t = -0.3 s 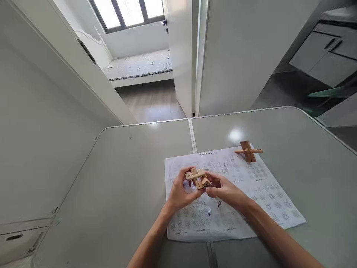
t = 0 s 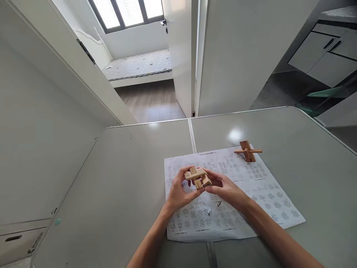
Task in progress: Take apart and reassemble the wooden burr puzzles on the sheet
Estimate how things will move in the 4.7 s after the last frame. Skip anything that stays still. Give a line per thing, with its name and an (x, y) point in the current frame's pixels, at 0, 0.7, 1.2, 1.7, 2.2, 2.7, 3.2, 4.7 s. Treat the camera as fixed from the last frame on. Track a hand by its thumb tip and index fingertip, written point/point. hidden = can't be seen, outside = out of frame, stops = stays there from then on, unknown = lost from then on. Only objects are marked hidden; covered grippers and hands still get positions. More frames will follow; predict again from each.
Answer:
light wooden burr puzzle: (198, 178) (197, 175) (198, 176) (200, 180) (199, 180) (202, 183) (204, 186) (202, 182)
left hand: (203, 189)/(195, 169) (202, 187)/(193, 168) (202, 186)/(193, 168) (205, 191)/(199, 171) (207, 193)/(199, 171) (207, 195)/(204, 175) (207, 198)/(208, 177) (208, 192)/(202, 173)
right hand: (205, 189)/(197, 170) (205, 188)/(200, 172) (207, 189)/(205, 174) (206, 193)/(196, 176) (206, 187)/(196, 176) (206, 189)/(205, 185) (207, 196)/(204, 187) (208, 178)/(199, 174)

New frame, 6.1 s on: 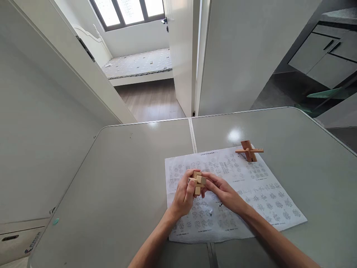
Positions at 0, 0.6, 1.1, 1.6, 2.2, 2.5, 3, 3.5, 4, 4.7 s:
light wooden burr puzzle: (197, 182) (198, 185) (199, 183) (201, 184) (201, 185) (200, 185) (199, 184) (231, 154) stops
left hand: (193, 179)/(201, 173) (191, 181)/(201, 176) (210, 194)/(202, 172) (215, 202)/(202, 177) (213, 204)/(204, 180) (213, 203)/(203, 179) (210, 199)/(201, 172) (199, 181)/(198, 169) (193, 174)/(196, 173) (193, 174)/(196, 176)
right hand: (205, 181)/(193, 176) (204, 184)/(197, 181) (205, 178)/(198, 174) (208, 182)/(206, 184) (207, 185)/(213, 193) (206, 185)/(213, 194) (206, 178)/(211, 196) (230, 158)/(231, 159) (210, 172)/(209, 176) (210, 168)/(209, 174)

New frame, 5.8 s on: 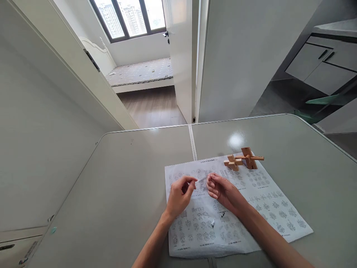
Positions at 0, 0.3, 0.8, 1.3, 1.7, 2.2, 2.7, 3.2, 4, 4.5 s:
brown wooden slat with narrow notch: (249, 158) (249, 158) (249, 158) (249, 158) (249, 158) (249, 158) (247, 156) (250, 156) (208, 186) (197, 195)
brown wooden slat with center slot: (253, 158) (253, 158) (253, 158) (253, 158) (253, 158) (253, 158) (252, 157) (255, 157) (207, 185) (193, 195)
brown wooden slat with wide notch: (249, 162) (249, 162) (249, 162) (249, 162) (249, 162) (249, 162) (248, 161) (250, 161) (209, 190) (203, 195)
left hand: (194, 182)/(197, 184) (194, 182)/(197, 184) (194, 182)/(198, 183) (194, 184)/(197, 184) (194, 184)/(196, 185) (192, 183)/(195, 185) (192, 183)/(194, 184) (192, 183)/(195, 184) (208, 212)/(195, 174) (210, 221)/(201, 177)
right hand: (211, 176)/(210, 181) (211, 175)/(210, 182) (211, 176)/(210, 181) (211, 176)/(210, 182) (210, 175)/(209, 181) (232, 166)/(234, 184) (249, 158)/(246, 162) (250, 158)/(248, 161) (206, 190)/(200, 191) (202, 196)/(198, 200)

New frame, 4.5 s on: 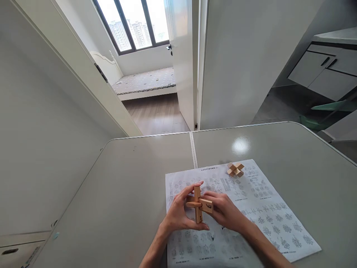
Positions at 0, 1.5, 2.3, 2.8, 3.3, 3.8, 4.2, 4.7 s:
brown wooden slat with narrow notch: (198, 204) (198, 198) (199, 192) (195, 195) (177, 187) (171, 181) (171, 182) (168, 185)
brown wooden slat with center slot: (194, 205) (200, 199) (198, 194) (198, 185) (203, 179) (202, 181) (200, 184) (195, 194)
brown wooden slat with wide notch: (204, 205) (201, 197) (204, 192) (202, 186) (207, 179) (206, 181) (204, 184) (201, 193)
left hand: (210, 233)/(201, 186) (207, 218)/(197, 183) (209, 213)/(204, 195) (203, 205)/(202, 201) (179, 183)/(180, 180) (173, 180)/(173, 177) (169, 179)/(169, 175) (187, 188)/(191, 195)
right hand: (203, 206)/(199, 210) (208, 190)/(216, 206) (210, 187)/(215, 203) (210, 186)/(215, 201) (217, 179)/(217, 193) (215, 181)/(215, 193) (213, 183)/(216, 196) (210, 191)/(210, 204)

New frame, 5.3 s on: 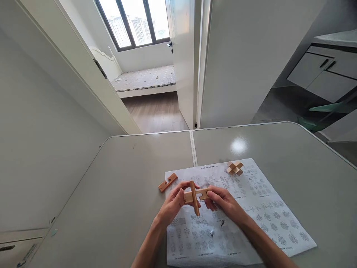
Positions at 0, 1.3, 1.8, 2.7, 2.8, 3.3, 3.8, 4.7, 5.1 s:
brown wooden slat with center slot: (195, 198) (188, 199) (186, 197) (186, 198) (186, 198) (187, 199) (185, 199) (179, 183) (178, 182)
brown wooden slat with wide notch: (199, 195) (198, 195) (198, 194) (198, 194) (198, 194) (199, 193) (198, 194) (203, 189) (202, 189)
left hand: (183, 190)/(195, 186) (182, 193)/(188, 183) (182, 191)/(187, 183) (183, 190)/(187, 182) (184, 190)/(186, 182) (183, 192)/(185, 183) (182, 191)/(185, 183) (182, 183)/(181, 181) (181, 182)/(180, 181)
right hand: (208, 192)/(209, 206) (208, 194)/(206, 205) (208, 193)/(207, 205) (207, 192)/(207, 203) (207, 192)/(208, 203) (208, 191)/(211, 205) (207, 193)/(211, 206) (212, 187)/(216, 200) (211, 186)/(214, 200)

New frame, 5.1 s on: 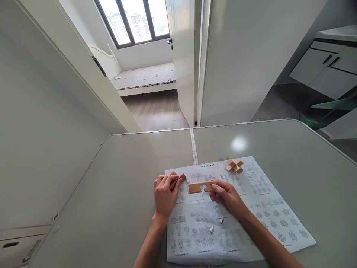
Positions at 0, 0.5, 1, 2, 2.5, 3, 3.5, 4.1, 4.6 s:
brown wooden slat with center slot: (178, 180) (181, 180) (181, 180) (177, 181) (178, 177) (171, 175) stops
brown wooden slat with wide notch: (202, 187) (195, 194) (191, 190) (184, 184) (182, 182) (178, 177) stops
left hand: (181, 180)/(180, 179) (180, 181)/(184, 182) (192, 192)/(191, 188) (185, 187)/(174, 169) (184, 185)/(181, 171) (184, 185)/(186, 180) (193, 194)/(195, 196) stops
right hand: (211, 184)/(214, 197) (202, 193)/(210, 206) (202, 189)/(204, 199) (202, 190)/(203, 197) (202, 190)/(204, 197) (202, 190)/(203, 197) (208, 183)/(208, 189) (245, 166)/(236, 176) (239, 168)/(238, 171)

